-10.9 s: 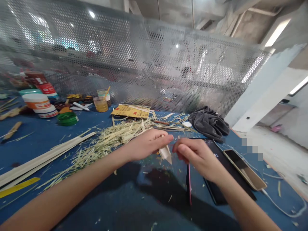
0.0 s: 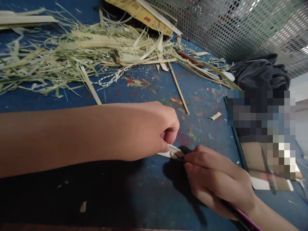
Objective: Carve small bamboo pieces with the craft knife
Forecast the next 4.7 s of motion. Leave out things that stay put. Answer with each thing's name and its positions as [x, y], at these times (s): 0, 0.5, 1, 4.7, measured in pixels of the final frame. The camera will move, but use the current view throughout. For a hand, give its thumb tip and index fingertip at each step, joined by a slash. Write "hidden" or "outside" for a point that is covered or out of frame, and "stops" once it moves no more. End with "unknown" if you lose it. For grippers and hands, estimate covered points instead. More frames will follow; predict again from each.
right hand: [188, 172]/[190, 188] [193, 186]/[199, 201] [190, 184]/[200, 208] [194, 194]/[200, 210]

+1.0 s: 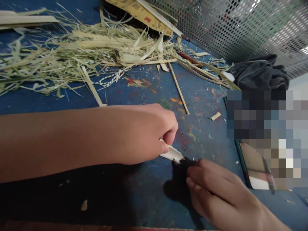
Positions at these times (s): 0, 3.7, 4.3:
small carved bamboo piece: [171, 153] hidden [180, 154]
right hand: [189, 183]/[199, 206] [194, 192]/[199, 208] [205, 153]/[200, 141]

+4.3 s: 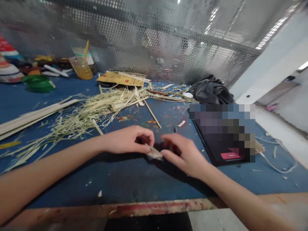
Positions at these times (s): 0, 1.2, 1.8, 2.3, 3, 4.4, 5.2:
small carved bamboo piece: [155, 154] [171, 104] [161, 120] [172, 133] stops
left hand: [152, 153]/[149, 152] [173, 119]/[169, 120] [173, 117]/[173, 118] [173, 113]/[171, 116] [176, 113]/[173, 116] [182, 116]/[178, 119] [193, 168]/[190, 164]
right hand: [165, 148]/[162, 142] [178, 110]/[174, 114] [170, 123]/[170, 119] [262, 126]/[265, 125] [201, 101]/[200, 102] [246, 137]/[256, 129] [210, 123]/[210, 120]

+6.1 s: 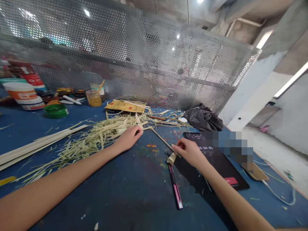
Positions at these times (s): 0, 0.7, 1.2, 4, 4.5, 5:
bunch of thin bamboo sticks: [165, 142] [167, 137] [166, 136] [210, 116] [193, 121] [212, 120]
left hand: [142, 132]/[140, 135] [137, 128]/[136, 131] [140, 132]/[141, 134] [162, 112]/[161, 114] [181, 140]/[181, 140] [163, 121]/[161, 118]
right hand: [173, 146]/[177, 149] [178, 144]/[178, 145] [177, 148]/[175, 148] [190, 128]/[186, 131] [182, 133]/[175, 128] [195, 127]/[194, 127]

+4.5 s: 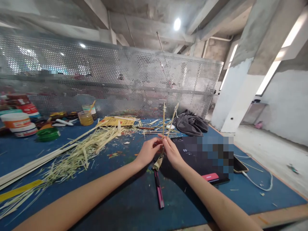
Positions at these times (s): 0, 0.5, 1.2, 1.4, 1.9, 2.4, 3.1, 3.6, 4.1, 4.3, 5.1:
bunch of thin bamboo sticks: [167, 127] [183, 124] [182, 124] [195, 123] [163, 129] [186, 125] [180, 125] [196, 125] [200, 124] [201, 121] [193, 123]
left hand: [163, 146]/[164, 146] [151, 131]/[150, 129] [146, 124]/[145, 124] [145, 116]/[144, 114] [153, 116]/[151, 106] [152, 130]/[152, 128] [160, 122]/[162, 124] [173, 136]/[172, 138] [152, 129]/[151, 127] [159, 128]/[157, 127] [145, 111]/[143, 111]
right hand: [162, 139]/[158, 136] [174, 132]/[175, 132] [175, 132]/[174, 136] [184, 129]/[181, 130] [163, 141]/[164, 142] [173, 131]/[174, 141] [171, 132]/[170, 138] [183, 126]/[183, 135] [189, 123]/[187, 131] [189, 123]/[187, 131] [182, 127]/[182, 135]

